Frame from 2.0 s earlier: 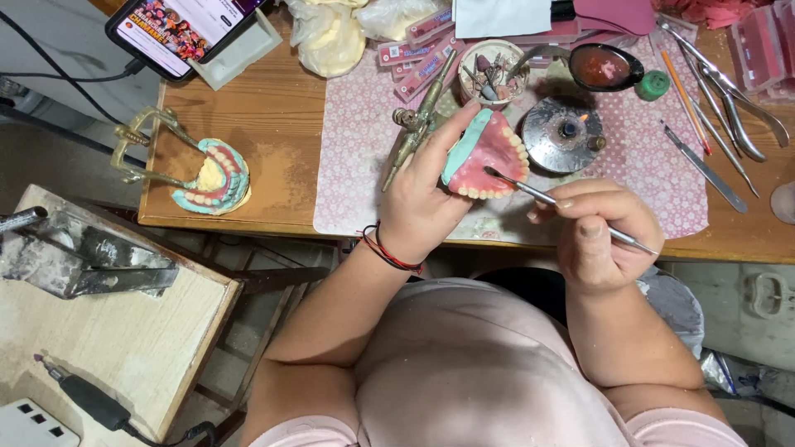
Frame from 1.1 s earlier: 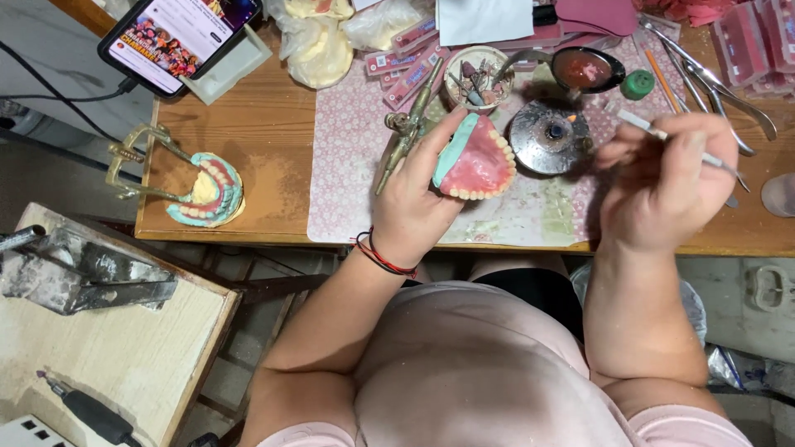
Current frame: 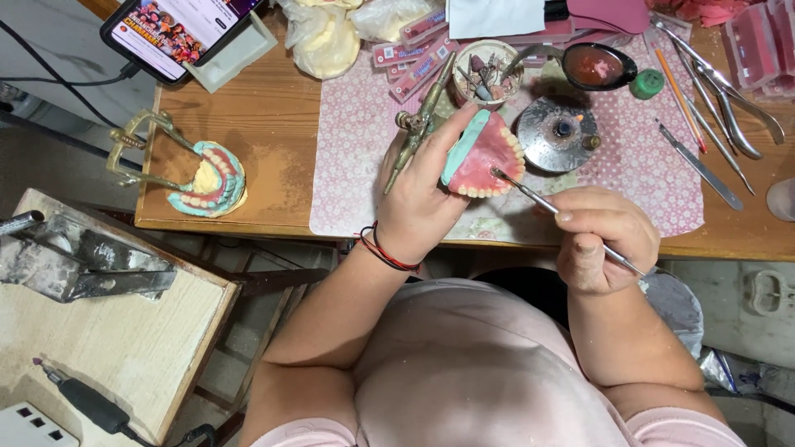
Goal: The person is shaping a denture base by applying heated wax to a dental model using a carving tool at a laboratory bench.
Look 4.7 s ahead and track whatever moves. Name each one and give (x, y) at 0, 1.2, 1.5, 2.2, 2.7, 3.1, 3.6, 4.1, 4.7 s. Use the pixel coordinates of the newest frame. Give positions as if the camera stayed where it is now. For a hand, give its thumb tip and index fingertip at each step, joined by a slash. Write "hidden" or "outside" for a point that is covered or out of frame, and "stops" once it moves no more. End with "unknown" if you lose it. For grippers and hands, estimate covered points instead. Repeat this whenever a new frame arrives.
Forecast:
steel wax spatula with pointed end: (568, 221) (572, 231) (645, 203) (643, 149) (643, 149) (645, 150) (645, 149) (688, 108) (694, 126)
left hand: (458, 175)/(469, 110) (463, 174)/(468, 108) (458, 178)/(466, 107) (471, 176)/(460, 114) (477, 177)/(459, 117) (475, 177)/(458, 118) (479, 178)/(461, 118) (489, 186)/(465, 120) (487, 180)/(469, 120)
right hand: (586, 236)/(565, 220) (588, 250)/(562, 230) (662, 202)/(630, 192) (668, 136)/(644, 143) (668, 137)/(646, 144) (669, 136)/(650, 147) (669, 136)/(649, 145) (714, 97)/(684, 99) (731, 119)/(700, 120)

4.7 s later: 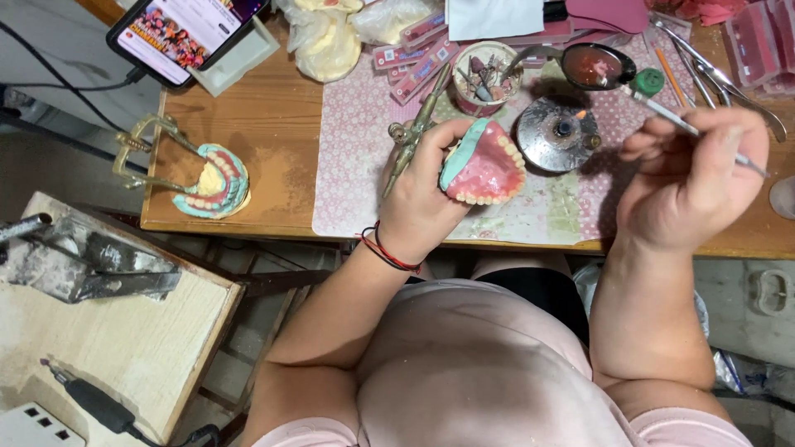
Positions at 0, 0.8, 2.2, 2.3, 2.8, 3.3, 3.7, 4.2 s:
steel wax spatula with pointed end: (689, 129) (539, 212) (533, 214) (536, 225) (548, 219) (671, 133) (668, 118) (653, 144)
right hand: (726, 123)/(696, 123) (559, 224)/(542, 213) (552, 229)/(536, 216) (546, 241)/(528, 229) (566, 231)/(550, 220) (687, 120)/(666, 129) (693, 104)/(665, 109) (683, 131)/(654, 141)

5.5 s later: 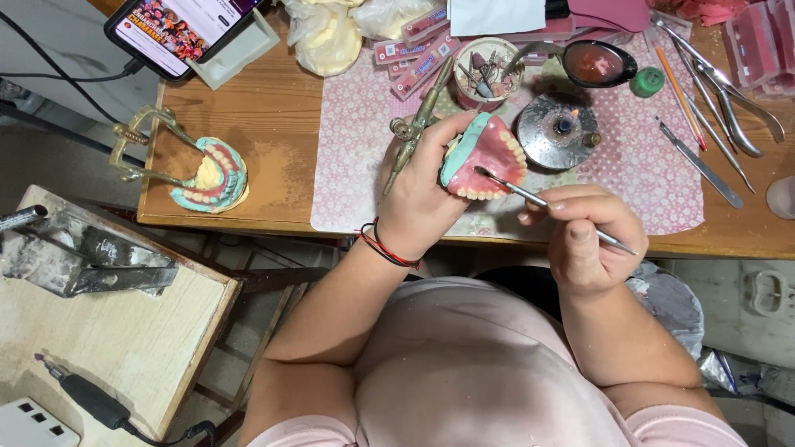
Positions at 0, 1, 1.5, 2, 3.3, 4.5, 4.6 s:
steel wax spatula with pointed end: (556, 211) (690, 133) (695, 140) (676, 165) (646, 152) stops
left hand: (483, 177)/(472, 117) (482, 178)/(466, 114) (492, 181)/(469, 113) (482, 174)/(471, 113) (500, 186)/(473, 126) (505, 209)/(474, 126) (505, 207)/(471, 129)
right hand: (575, 220)/(557, 212) (708, 129)/(691, 126) (669, 173)/(691, 139) (660, 162)/(654, 160) (654, 142)/(631, 141) (647, 148)/(637, 145) (647, 148)/(634, 145)

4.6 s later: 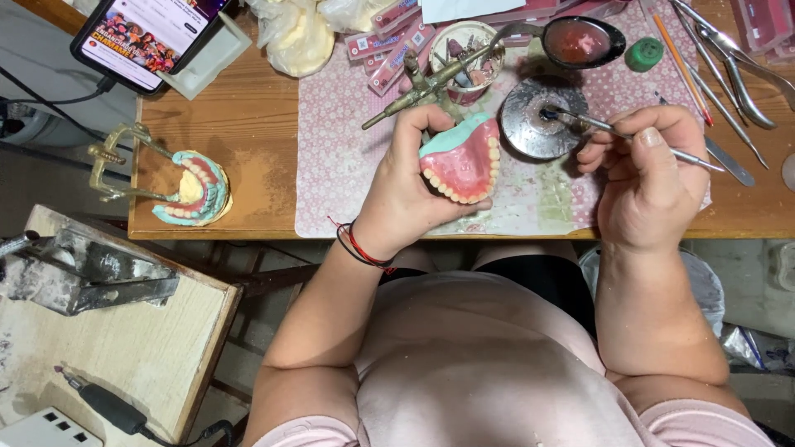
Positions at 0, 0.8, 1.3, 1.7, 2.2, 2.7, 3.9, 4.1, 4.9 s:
steel wax spatula with pointed end: (636, 140) (638, 140) (682, 89) (689, 105) (586, 199) (588, 197) (589, 199) (616, 191) (632, 132)
left hand: (488, 205)/(446, 125) (483, 187)/(457, 131) (464, 198)/(452, 125) (465, 194)/(456, 128) (461, 194)/(453, 124) (457, 192)/(453, 126) (458, 195)/(453, 125) (460, 195)/(453, 123) (475, 192)/(449, 125)
right hand: (640, 132)/(626, 128) (640, 131)/(630, 128) (696, 77)/(668, 76) (711, 93)/(681, 93) (600, 199)/(580, 194) (602, 200)/(586, 195) (599, 206)/(585, 199) (626, 195)/(603, 191) (649, 115)/(625, 121)

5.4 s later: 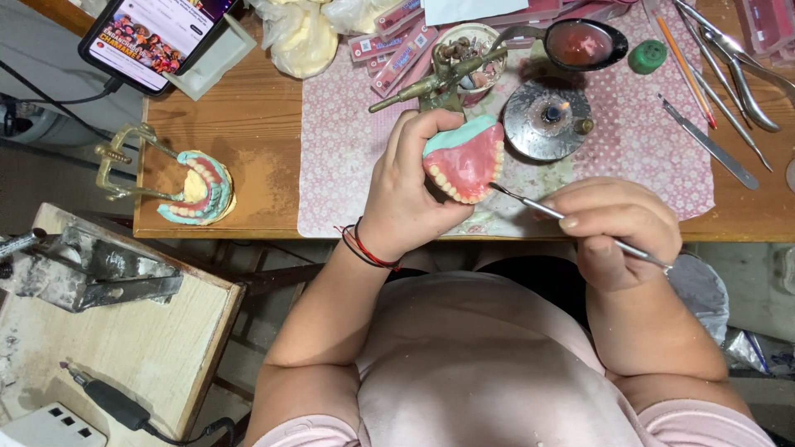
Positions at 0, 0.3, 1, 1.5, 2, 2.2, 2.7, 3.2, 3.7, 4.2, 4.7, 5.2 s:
upper wax denture on teal cast with brass articulator arm: (463, 156) (464, 156) (464, 156) (463, 156) (464, 155) (465, 155) (468, 155) (464, 151) (454, 147) (454, 176) (445, 177) (428, 159)
steel wax spatula with pointed end: (580, 225) (576, 228) (573, 232) (563, 232) (555, 230) (561, 220) (562, 211) (687, 120) (699, 114) (644, 142) stops
slim double-ended steel wax carver: (730, 118) (730, 118) (730, 118) (730, 118) (730, 118) (730, 118) (730, 118) (730, 118) (730, 118) (730, 118) (730, 118) outside
left hand: (469, 192)/(454, 124) (473, 191)/(452, 123) (468, 191)/(451, 123) (470, 190)/(451, 123) (463, 193)/(452, 123) (468, 189)/(454, 122) (469, 191)/(458, 124) (462, 192)/(451, 119) (471, 180)/(438, 118) (463, 206)/(455, 129) (451, 220)/(437, 131) (437, 191)/(410, 126)
right hand: (595, 239)/(566, 226) (587, 243)/(559, 232) (588, 253)/(556, 230) (582, 255)/(549, 229) (573, 256)/(543, 228) (574, 242)/(547, 217) (575, 231)/(550, 210) (706, 116)/(676, 107) (674, 170)/(695, 107) (643, 147)/(634, 137) (758, 133)/(750, 123) (773, 135)/(764, 116)

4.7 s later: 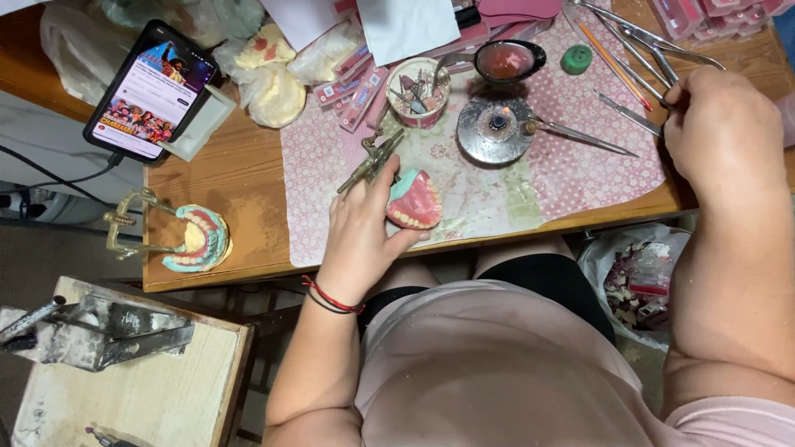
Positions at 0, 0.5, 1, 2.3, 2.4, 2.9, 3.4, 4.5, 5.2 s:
upper wax denture on teal cast with brass articulator arm: (410, 197) (391, 184) (392, 184) (391, 185) (391, 186) (390, 187) (390, 186) (388, 188) (384, 187)
slim double-ended steel wax carver: (634, 77) (677, 98) (492, 186) (474, 203) (474, 203) (476, 200) (476, 197) (674, 171) outside
left hand: (423, 235)/(394, 158) (406, 211)/(369, 158) (396, 210)/(371, 160) (389, 209)/(371, 161) (390, 207)/(371, 162) (392, 208)/(371, 162) (390, 210)/(370, 162) (393, 207)/(369, 164) (394, 214)/(368, 158)
right hand: (685, 113)/(676, 106) (683, 115)/(671, 100) (452, 197)/(468, 196) (444, 211)/(461, 209) (444, 211)/(461, 210) (447, 209)/(464, 207) (448, 208)/(465, 203) (638, 171)/(678, 171) outside

